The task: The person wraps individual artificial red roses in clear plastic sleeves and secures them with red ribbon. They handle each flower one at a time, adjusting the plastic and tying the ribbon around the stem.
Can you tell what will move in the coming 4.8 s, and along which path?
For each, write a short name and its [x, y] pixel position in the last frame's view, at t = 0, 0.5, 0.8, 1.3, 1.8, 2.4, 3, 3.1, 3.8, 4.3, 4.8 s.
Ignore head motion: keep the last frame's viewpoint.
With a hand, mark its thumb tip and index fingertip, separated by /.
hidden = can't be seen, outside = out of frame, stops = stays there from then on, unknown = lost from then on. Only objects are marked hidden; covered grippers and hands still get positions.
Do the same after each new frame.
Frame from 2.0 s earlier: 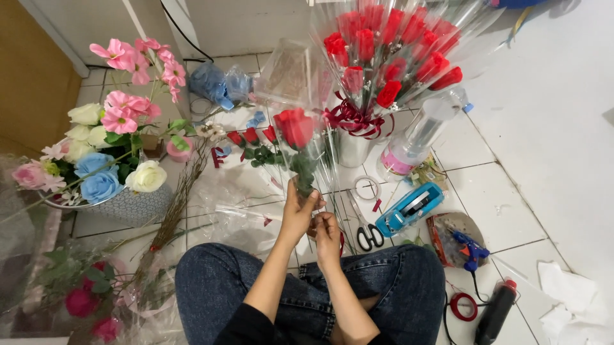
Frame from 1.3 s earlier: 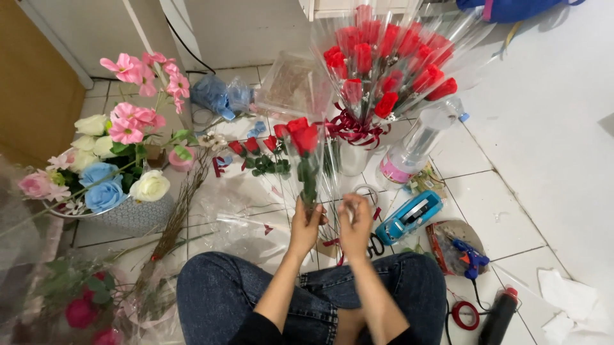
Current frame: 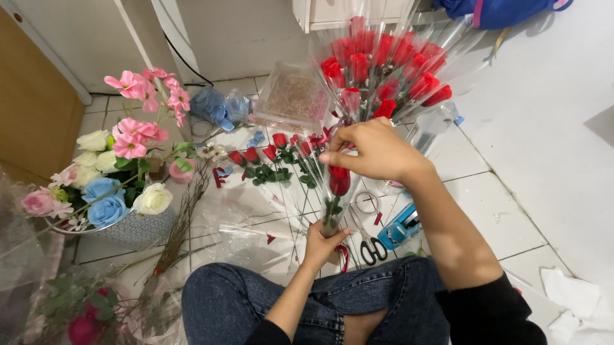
red rose in clear plastic sleeve: [337, 195] [339, 197] [334, 201] [332, 198] [345, 192] [346, 188] [343, 187] [343, 185] [333, 185] stops
left hand: [351, 232]/[340, 233] [349, 249]/[338, 247] [341, 252]/[332, 250] [339, 252]/[330, 247] [341, 262]/[341, 245] [325, 239]/[327, 231] [321, 234]/[314, 232] [320, 232]/[314, 233] [324, 235]/[323, 227] [320, 236]/[320, 229] [318, 238]/[319, 232]
right hand: [327, 158]/[336, 156] [330, 174]/[331, 176] [337, 160]/[331, 148] [321, 240]/[321, 229] [326, 224]/[330, 221] [324, 218]/[329, 212] [318, 205]/[319, 203] [317, 204]/[319, 204] [311, 204]/[315, 198] [309, 206]/[311, 202] [326, 147]/[331, 135]

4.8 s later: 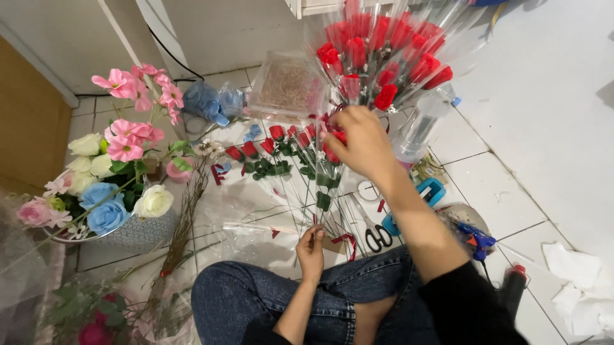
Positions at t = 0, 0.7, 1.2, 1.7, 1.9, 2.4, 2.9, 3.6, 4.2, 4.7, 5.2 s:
red rose in clear plastic sleeve: [330, 174] [331, 174] [334, 175] [332, 179] [333, 178] [332, 176] [337, 174] [354, 184] [357, 187] [335, 178] [334, 184]
left hand: [321, 230]/[323, 225] [320, 229]/[331, 231] [320, 230]/[333, 234] [319, 229]/[324, 241] [319, 229]/[322, 237] [325, 231]/[325, 228] [323, 230]/[323, 225] [328, 237]/[329, 230] [330, 240]/[334, 245] [314, 235]/[319, 236] [318, 239]/[324, 244]
right hand: [325, 138]/[330, 126] [320, 137]/[325, 140] [355, 106]/[348, 100] [314, 197]/[316, 203] [315, 193]/[319, 206] [314, 189]/[318, 195] [337, 178]/[357, 160] [360, 140]/[369, 150] [361, 146]/[369, 154] [333, 140]/[337, 144] [328, 147]/[339, 156]

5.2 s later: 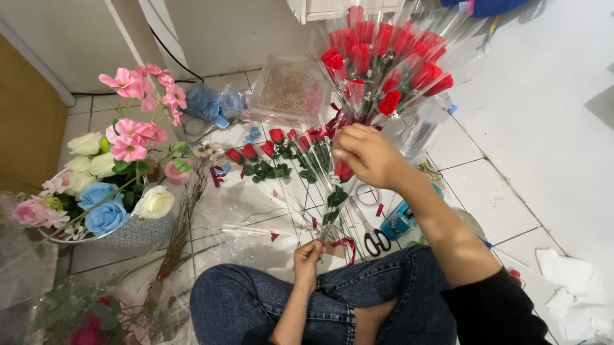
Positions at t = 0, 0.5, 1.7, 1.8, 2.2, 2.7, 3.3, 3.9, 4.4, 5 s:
red rose in clear plastic sleeve: [339, 188] [337, 182] [325, 176] [326, 175] [326, 178] [324, 173] [321, 170] [299, 169] [295, 171] [292, 174]
left hand: [320, 242]/[326, 248] [324, 235]/[331, 237] [322, 235]/[324, 227] [320, 234]/[325, 230] [319, 230]/[318, 224] [314, 231]/[314, 227] [314, 230]/[312, 223] [304, 228]/[300, 221] stops
right hand: [337, 150]/[346, 160] [347, 152]/[359, 129] [305, 199]/[311, 201] [306, 198]/[312, 200] [306, 199]/[313, 202] [304, 194]/[311, 198] [311, 196]/[314, 179] [310, 262]/[303, 264] [313, 259]/[303, 257] [318, 257]/[319, 261]

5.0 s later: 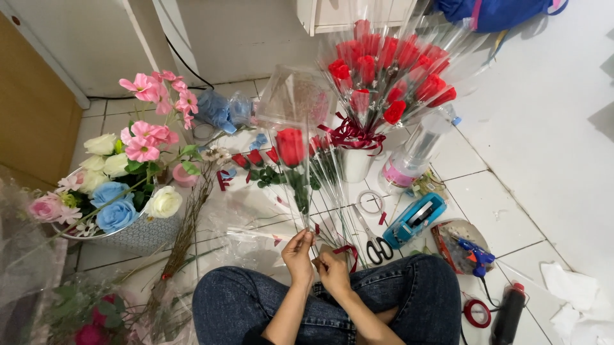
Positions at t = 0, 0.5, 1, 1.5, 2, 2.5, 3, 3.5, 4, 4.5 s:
right hand: [322, 262]/[323, 266] [321, 263]/[314, 258] [316, 256]/[312, 258] [316, 257]/[311, 262] [314, 258]/[311, 266] [311, 261]/[311, 268] [312, 263]/[311, 267] [313, 264]/[311, 267] [318, 263]/[319, 267] [326, 232]/[330, 220]

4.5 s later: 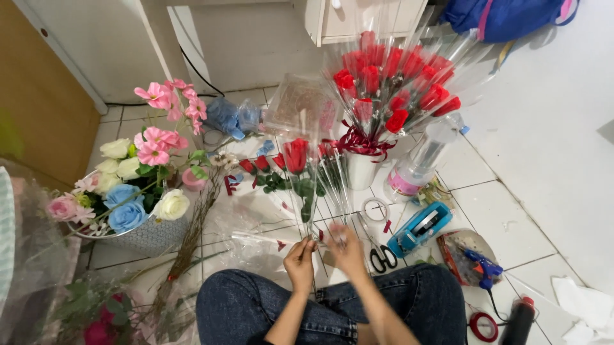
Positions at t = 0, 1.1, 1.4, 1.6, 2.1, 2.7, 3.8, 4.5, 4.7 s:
red rose in clear plastic sleeve: [301, 186] [329, 187] [339, 189] [343, 192] [344, 195] [338, 195] [327, 194] [324, 188] [313, 187]
left hand: [312, 242]/[311, 235] [321, 243]/[323, 238] [324, 246]/[325, 239] [326, 248]/[329, 243] [328, 251]/[334, 254] [328, 251]/[332, 257] [314, 245]/[314, 242] [323, 247]/[324, 241] [318, 247]/[317, 240]
right hand: [325, 238]/[330, 226] [369, 150]/[388, 130] [327, 142]/[339, 147] [331, 149]/[343, 154] [368, 147]/[373, 129] [319, 211]/[328, 207] [308, 207]/[314, 206] [331, 219]/[321, 203] [320, 265]/[314, 262]

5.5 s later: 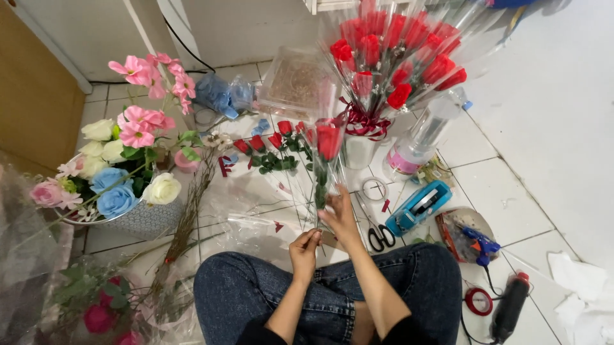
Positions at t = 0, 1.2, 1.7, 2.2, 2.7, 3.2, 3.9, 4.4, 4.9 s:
red rose in clear plastic sleeve: [324, 173] [327, 175] [337, 174] [344, 177] [344, 178] [341, 183] [328, 175] [308, 171] [311, 172]
left hand: [318, 233]/[320, 229] [320, 228]/[321, 224] [324, 234]/[328, 232] [327, 236]/[332, 239] [328, 239]/[333, 238] [327, 238]/[329, 230] [323, 238]/[320, 227] stops
right hand: [318, 213]/[335, 184] [308, 174]/[327, 153] [331, 121]/[334, 131] [340, 127]/[353, 134] [362, 172]/[382, 156] [318, 208]/[326, 211] [309, 197]/[318, 208] [323, 222]/[315, 209] [336, 220]/[330, 215]

